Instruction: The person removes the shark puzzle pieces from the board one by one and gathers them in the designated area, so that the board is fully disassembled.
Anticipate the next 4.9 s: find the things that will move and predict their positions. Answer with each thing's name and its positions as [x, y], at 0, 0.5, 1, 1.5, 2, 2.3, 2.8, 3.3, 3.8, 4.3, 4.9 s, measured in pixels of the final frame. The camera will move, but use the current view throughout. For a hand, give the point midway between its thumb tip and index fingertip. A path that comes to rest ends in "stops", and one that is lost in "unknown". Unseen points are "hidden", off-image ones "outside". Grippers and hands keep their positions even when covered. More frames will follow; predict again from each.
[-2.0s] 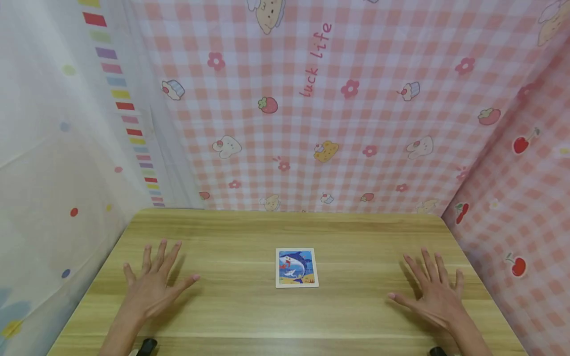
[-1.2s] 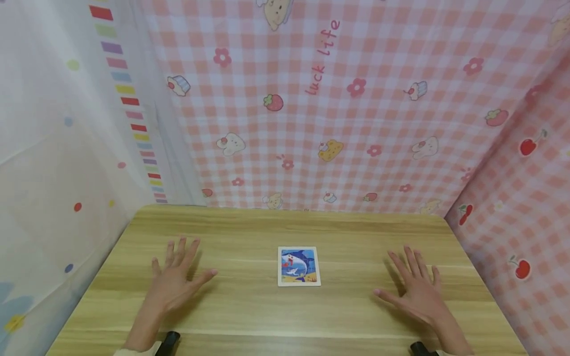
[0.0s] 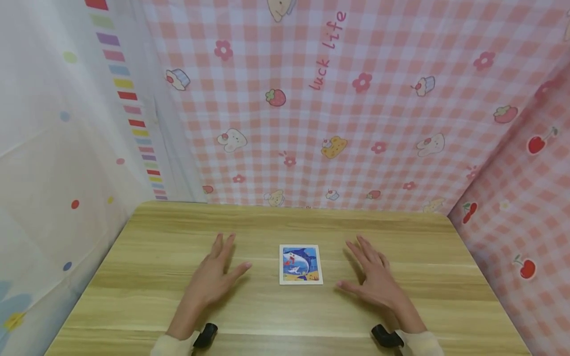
left hand: [242, 245] [256, 244] [268, 247] [277, 246] [286, 250] stops
right hand: [338, 258] [328, 258] [315, 259] [307, 258] [305, 259] [305, 259] [305, 259] [305, 259] [305, 259] [305, 259] [302, 263]

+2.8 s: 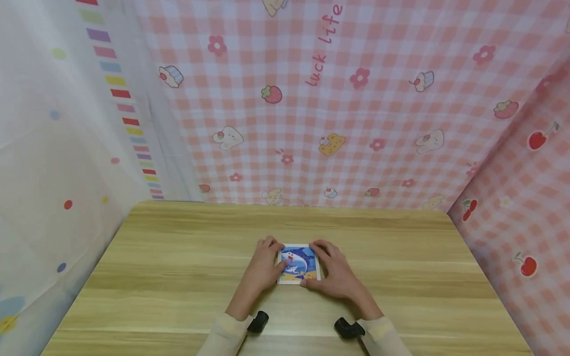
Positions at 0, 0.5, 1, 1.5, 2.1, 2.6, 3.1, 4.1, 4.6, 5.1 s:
light blue and white shark-nose puzzle piece: [289, 254] [289, 254] [289, 254] [289, 254] [289, 254] [288, 253] [287, 252] [264, 250] [245, 251] [230, 250]
left hand: [285, 250] [285, 251] [285, 250] [285, 251] [285, 251] [285, 249] [282, 248] [261, 244] [244, 244] [228, 244]

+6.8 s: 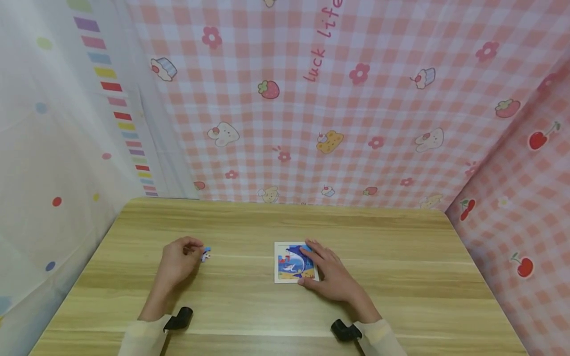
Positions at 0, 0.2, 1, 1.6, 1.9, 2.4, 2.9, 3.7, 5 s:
dark blue shark-fin puzzle piece: [296, 250] [296, 250] [296, 250] [296, 250] [296, 250] [296, 250] [298, 251] [297, 250] [248, 250]
left hand: [205, 244] [212, 242] [256, 241] [284, 244] [289, 247] [290, 249] [290, 248] [289, 243] [243, 246]

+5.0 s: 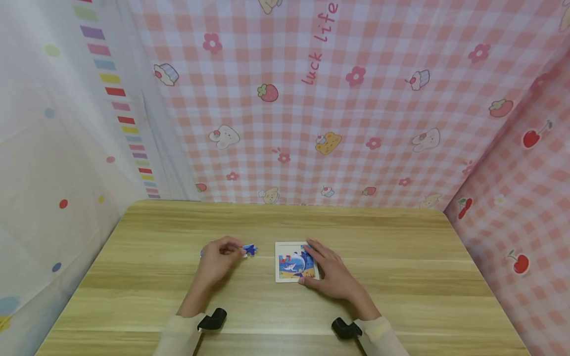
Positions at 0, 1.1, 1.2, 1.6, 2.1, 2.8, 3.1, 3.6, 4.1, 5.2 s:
dark blue shark-fin puzzle piece: [249, 250] [226, 248] [225, 248] [223, 252] stops
left hand: [244, 246] [220, 244] [219, 244] [219, 246] [219, 245] [244, 243] [259, 244] [285, 247] [300, 249] [302, 249]

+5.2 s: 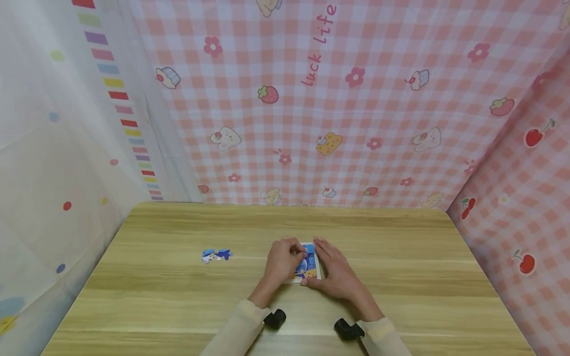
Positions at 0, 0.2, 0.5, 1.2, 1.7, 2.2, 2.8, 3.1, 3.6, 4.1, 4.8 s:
sky blue corner puzzle piece: [309, 250] [308, 248] [307, 248] [284, 247] [264, 247] [247, 249] [239, 253] stops
left hand: [303, 250] [303, 248] [301, 247] [280, 245] [261, 244] [245, 245] [237, 248] [237, 249] [246, 249] [265, 251] [284, 251]

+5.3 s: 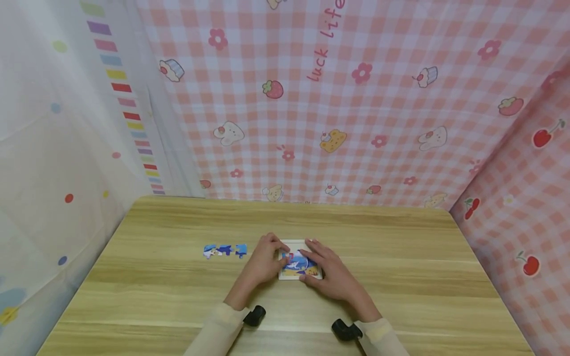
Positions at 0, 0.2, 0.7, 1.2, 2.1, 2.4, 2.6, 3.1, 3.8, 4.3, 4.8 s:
red and blue shark-mouth puzzle piece: [291, 258] [290, 258] [290, 258] [288, 258] [261, 260] [247, 261] [237, 261] [218, 261] [207, 265] stops
left hand: [288, 253] [288, 254] [288, 254] [286, 252] [256, 255] [244, 254] [234, 254] [216, 254] [205, 256] stops

